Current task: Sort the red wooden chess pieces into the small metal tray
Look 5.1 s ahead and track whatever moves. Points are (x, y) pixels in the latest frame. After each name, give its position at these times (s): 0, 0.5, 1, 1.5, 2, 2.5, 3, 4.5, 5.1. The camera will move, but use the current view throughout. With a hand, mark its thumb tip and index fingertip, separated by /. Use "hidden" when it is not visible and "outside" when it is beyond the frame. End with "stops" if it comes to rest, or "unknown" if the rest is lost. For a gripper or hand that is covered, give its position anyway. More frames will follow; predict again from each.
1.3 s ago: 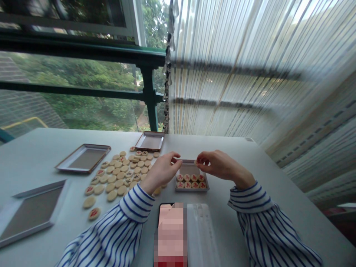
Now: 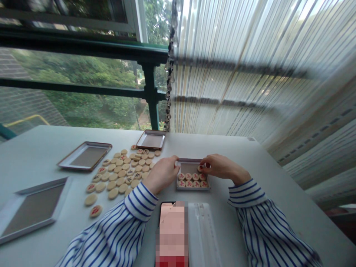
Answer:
left hand: (180, 166)/(180, 161) (181, 166)/(180, 162) (181, 166)/(180, 162) (181, 166)/(180, 162) (181, 166)/(180, 163) (181, 166)/(180, 163) (181, 166)/(180, 162) (143, 155)/(143, 151) (102, 163)/(106, 160)
right hand: (200, 169)/(200, 169) (203, 169)/(200, 169) (204, 169)/(199, 170) (204, 170)/(200, 170) (205, 171)/(200, 170) (203, 170)/(200, 169) (205, 167)/(201, 165) (199, 157)/(194, 155) (196, 156)/(192, 154)

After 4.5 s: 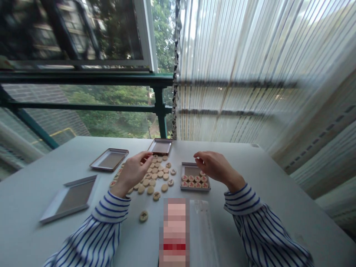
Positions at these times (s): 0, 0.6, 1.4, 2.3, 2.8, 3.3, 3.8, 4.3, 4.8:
round wooden chess piece with red character: (116, 202) (116, 202) (116, 202) (120, 200) (119, 198) (137, 187) (161, 172) (175, 153) (183, 157)
left hand: (153, 157)/(153, 155) (123, 163)/(125, 161) (110, 187)/(113, 183) (122, 203)/(119, 199) (121, 200)/(119, 197) (140, 191)/(139, 185) (164, 176)/(162, 170) (178, 157)/(177, 151) (185, 161)/(185, 155)
right hand: (198, 159)/(195, 158) (196, 159)/(193, 158) (173, 174)/(171, 173) (133, 199)/(138, 198) (136, 200)/(139, 196) (160, 180)/(157, 175) (183, 167)/(180, 162) (192, 160)/(188, 155) (195, 157)/(191, 154)

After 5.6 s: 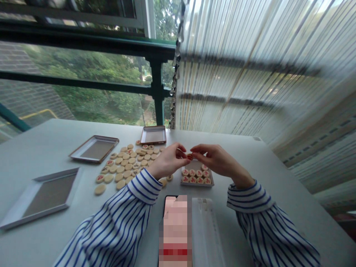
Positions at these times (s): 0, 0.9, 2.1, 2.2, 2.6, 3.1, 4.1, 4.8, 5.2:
round wooden chess piece with red character: (190, 156) (190, 154) (191, 154) (191, 154) (192, 155) (196, 157) (198, 166) stops
left hand: (191, 162)/(186, 153) (190, 158)/(185, 152) (190, 154)/(190, 152) (191, 155)/(191, 153) (190, 155)/(190, 154) (187, 157)/(187, 154) (184, 163)/(184, 159) stops
right hand: (194, 155)/(190, 154) (194, 155)/(189, 153) (194, 158)/(189, 155) (193, 158)/(190, 155) (193, 160)/(190, 157) (197, 160)/(194, 158) (198, 165)/(198, 165) stops

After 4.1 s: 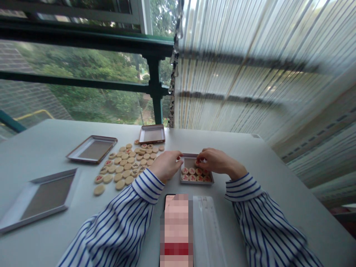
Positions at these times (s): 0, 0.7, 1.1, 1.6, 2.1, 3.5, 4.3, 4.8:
left hand: (183, 161)/(183, 157) (183, 161)/(183, 157) (183, 161)/(183, 156) (183, 161)/(183, 157) (183, 162)/(183, 157) (167, 145)/(167, 140) (106, 143)/(109, 141) (97, 162)/(101, 158)
right hand: (198, 163)/(197, 163) (198, 164)/(197, 163) (200, 164)/(196, 165) (201, 165)/(197, 166) (202, 165)/(197, 166) (202, 156)/(199, 157) (193, 155)/(189, 155) (173, 159)/(170, 159)

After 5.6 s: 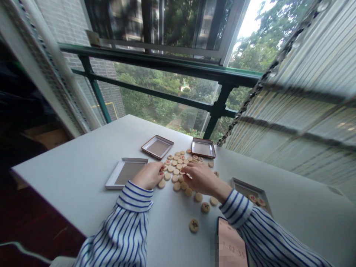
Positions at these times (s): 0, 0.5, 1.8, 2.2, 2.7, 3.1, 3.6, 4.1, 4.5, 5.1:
round wooden chess piece with red character: (162, 170) (166, 166) (230, 168) (247, 172) (252, 178) (253, 179) (257, 176) stops
left hand: (163, 174)/(165, 172) (164, 168)/(167, 164) (235, 174)/(232, 162) (253, 179)/(248, 168) (255, 185)/(249, 173) (255, 186)/(248, 175) (257, 181)/(249, 171) (257, 175)/(249, 168) (256, 178)/(251, 172) (255, 180)/(250, 170)
right hand: (186, 176)/(184, 176) (190, 176)/(189, 177) (258, 181)/(247, 174) (265, 178)/(255, 172) (259, 177)/(250, 176) (258, 179)/(251, 177) (262, 176)/(255, 172) (261, 177)/(253, 169) (263, 177)/(252, 171) (261, 176)/(253, 172)

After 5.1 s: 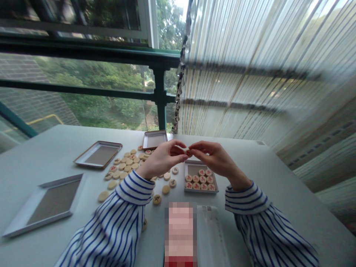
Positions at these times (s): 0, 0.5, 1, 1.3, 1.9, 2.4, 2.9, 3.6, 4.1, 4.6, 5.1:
round wooden chess piece with red character: (189, 153) (188, 151) (187, 152) (188, 153) (193, 158) (196, 165) (195, 170) stops
left hand: (189, 157)/(187, 149) (186, 152)/(185, 147) (187, 151)/(187, 149) (188, 152)/(188, 151) (183, 163)/(186, 160) (184, 168)/(187, 164) stops
right hand: (192, 152)/(187, 151) (192, 152)/(187, 149) (190, 157)/(186, 152) (190, 158)/(187, 153) (195, 161)/(193, 159) (197, 168)/(198, 169) (195, 170)/(197, 171) (197, 171)/(195, 171) stops

